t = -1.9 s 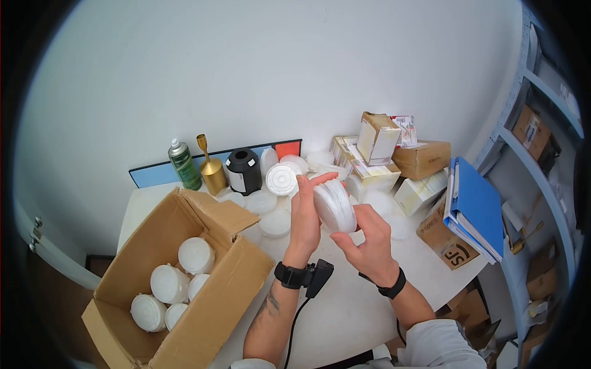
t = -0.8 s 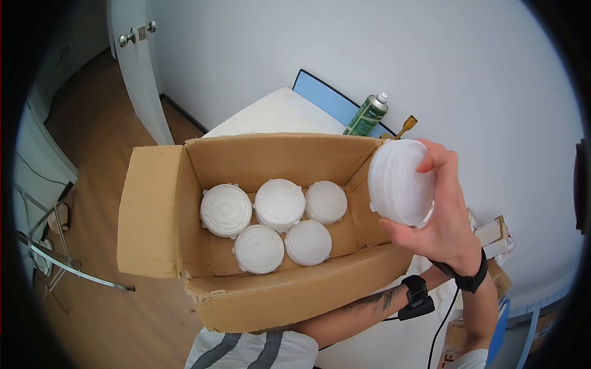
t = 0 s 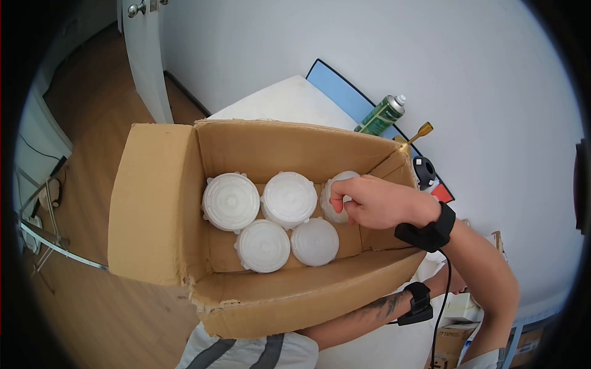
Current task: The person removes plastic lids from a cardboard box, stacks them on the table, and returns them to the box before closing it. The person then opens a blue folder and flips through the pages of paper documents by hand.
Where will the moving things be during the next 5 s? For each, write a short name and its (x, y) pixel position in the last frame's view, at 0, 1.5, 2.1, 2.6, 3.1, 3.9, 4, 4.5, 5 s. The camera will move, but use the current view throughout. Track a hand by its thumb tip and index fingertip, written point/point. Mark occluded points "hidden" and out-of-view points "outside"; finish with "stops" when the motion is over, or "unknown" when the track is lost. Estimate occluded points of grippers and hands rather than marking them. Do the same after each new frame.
stack of translucent plastic lids: hidden hidden hidden (456, 288) (438, 274) (475, 284) (481, 286) (474, 273) (472, 286)
small bunch of translucent plastic lids: hidden hidden hidden (446, 245) (438, 246) (448, 245) (458, 261) hidden hidden
left hand: (474, 275)/(467, 281) (475, 281)/(477, 278) (477, 286)/(481, 278) (444, 270)/(450, 254) (429, 267)/(432, 256) (445, 254)/(447, 243) (461, 255)/(463, 246) (480, 247)/(478, 255) (487, 260)/(474, 264)
right hand: (346, 209)/(340, 210) (362, 250)/(370, 246) (391, 199)/(393, 195) (447, 292)/(461, 281) (427, 289)/(442, 271) (481, 285)/(481, 278) (489, 286)/(486, 275) (456, 286)/(481, 274) (454, 287)/(479, 279)

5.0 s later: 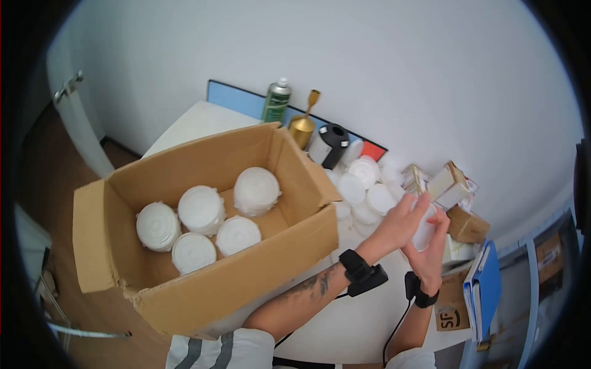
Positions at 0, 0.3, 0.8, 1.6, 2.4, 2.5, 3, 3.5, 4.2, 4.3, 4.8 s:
stack of translucent plastic lids: (424, 228) (420, 208) (193, 218) (180, 253) (178, 256) (176, 257) (172, 262) (187, 255) (186, 259) (185, 258) (200, 250)
left hand: (425, 194)/(420, 204) (427, 186)/(414, 195) (381, 170)/(391, 184) (330, 163)/(339, 172) (308, 159)/(315, 165) (304, 158)/(310, 164) (293, 158)/(297, 162) (273, 160)/(276, 162) (236, 169)/(238, 168) (231, 170)/(233, 169) (399, 196)/(400, 196)
right hand: (402, 236)/(430, 217) (399, 221)/(425, 191) (215, 248)/(177, 203) (207, 259)/(173, 240) (195, 259)/(169, 253) (190, 257)/(170, 252) (177, 263)/(172, 258) (201, 261)/(180, 249) (200, 261)/(192, 258) (199, 259)/(192, 257) (382, 153)/(388, 131)

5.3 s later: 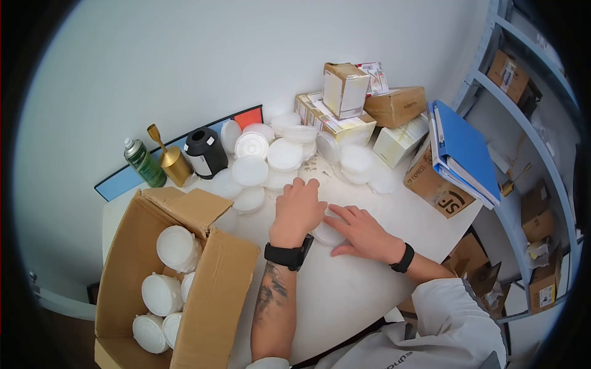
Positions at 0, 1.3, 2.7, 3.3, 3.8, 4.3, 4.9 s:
stack of translucent plastic lids: (330, 230) (335, 139) (315, 147) (290, 162) stops
left hand: (320, 202)/(313, 184) (295, 228)/(288, 204) (311, 156)/(301, 123) (281, 148)/(271, 121) (284, 146)/(278, 119) (282, 146)/(283, 125) (274, 139)/(288, 129)
right hand: (335, 247)/(332, 216) (341, 142)/(348, 129) (334, 133)/(315, 136) (310, 154)/(301, 140) (302, 185)/(308, 135) (307, 184)/(306, 136) (298, 187)/(306, 147)

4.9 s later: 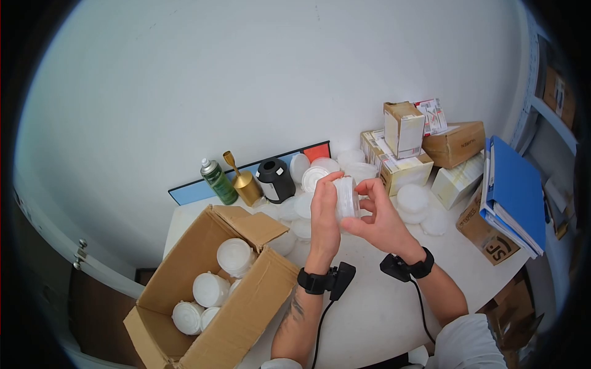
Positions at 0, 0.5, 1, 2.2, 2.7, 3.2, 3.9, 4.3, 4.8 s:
stack of translucent plastic lids: (344, 200) (363, 194) (222, 261) (237, 294) stops
stack of translucent plastic lids: hidden hidden hidden hidden (352, 188) (373, 178) (352, 195) (346, 201) (159, 293)
left hand: (324, 183)/(340, 172) (305, 182)/(343, 168) (352, 200)/(358, 193) (370, 243)/(362, 237) (353, 216)/(334, 194) (359, 219)/(348, 203) (329, 182)/(351, 177) (320, 183)/(353, 174) (288, 199)/(319, 201)
right hand: (341, 225)/(355, 189) (340, 232)/(358, 182) (224, 289)/(191, 254) (340, 175)/(344, 159) (365, 196)/(359, 176) (383, 179)/(381, 165) (356, 183)/(352, 171) (347, 224)/(357, 192) (185, 307)/(145, 279)

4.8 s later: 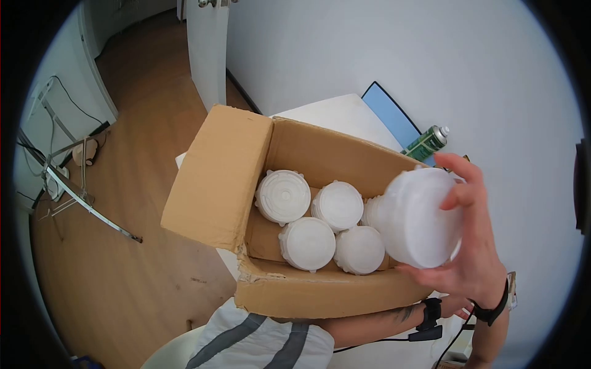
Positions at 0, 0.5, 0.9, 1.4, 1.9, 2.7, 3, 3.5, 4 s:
stack of translucent plastic lids: (421, 218) (295, 195) (289, 185) (289, 193) stops
stack of translucent plastic lids: hidden hidden hidden hidden (454, 290) (460, 307) (482, 301) (471, 295) (474, 298)
left hand: (468, 253)/(466, 274) (431, 209)/(440, 223) (405, 191)/(417, 198) (487, 276)/(484, 282) (450, 290)/(461, 270) (440, 285)/(447, 269) (454, 282)/(457, 278) (469, 285)/(474, 277) (479, 289)/(484, 275)
right hand: (409, 260)/(452, 199) (321, 225)/(324, 193) (314, 207)/(314, 184) (510, 224)/(518, 222) (444, 299)/(467, 283) (449, 319)/(471, 296) (476, 306)/(487, 300) (481, 306)/(479, 286) (477, 301)/(477, 291)

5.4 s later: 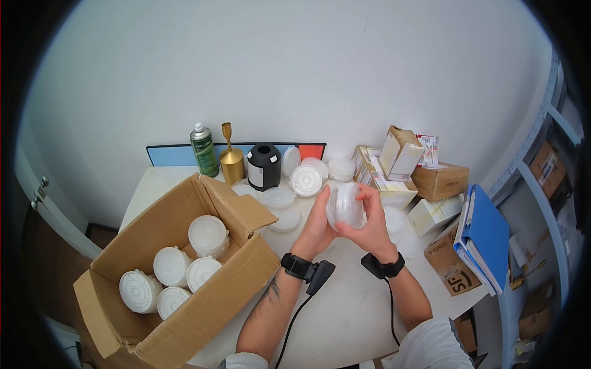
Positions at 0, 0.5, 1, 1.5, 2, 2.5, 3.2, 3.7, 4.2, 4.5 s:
stack of translucent plastic lids: (345, 207) (343, 208) (340, 209) (351, 194) (164, 260) stops
stack of translucent plastic lids: (395, 221) (395, 221) (395, 221) (395, 221) (395, 221) (395, 221) (395, 221) (387, 221) (387, 204) (366, 210)
left hand: (323, 183)/(351, 189) (324, 185)/(350, 190) (321, 184)/(349, 191) (310, 185)/(350, 193) (295, 200)/(318, 191) (274, 195)/(297, 189) (358, 204)/(360, 200) (342, 234)/(329, 220) (376, 225)/(365, 187) (379, 231)/(368, 181)
right hand: (336, 225)/(358, 196) (334, 234)/(351, 198) (335, 236)/(345, 200) (335, 218)/(353, 184) (178, 279)/(147, 250) (176, 276)/(155, 255) (280, 147)/(293, 126) (375, 236)/(394, 218) (394, 203)/(380, 191) (380, 201)/(357, 197)

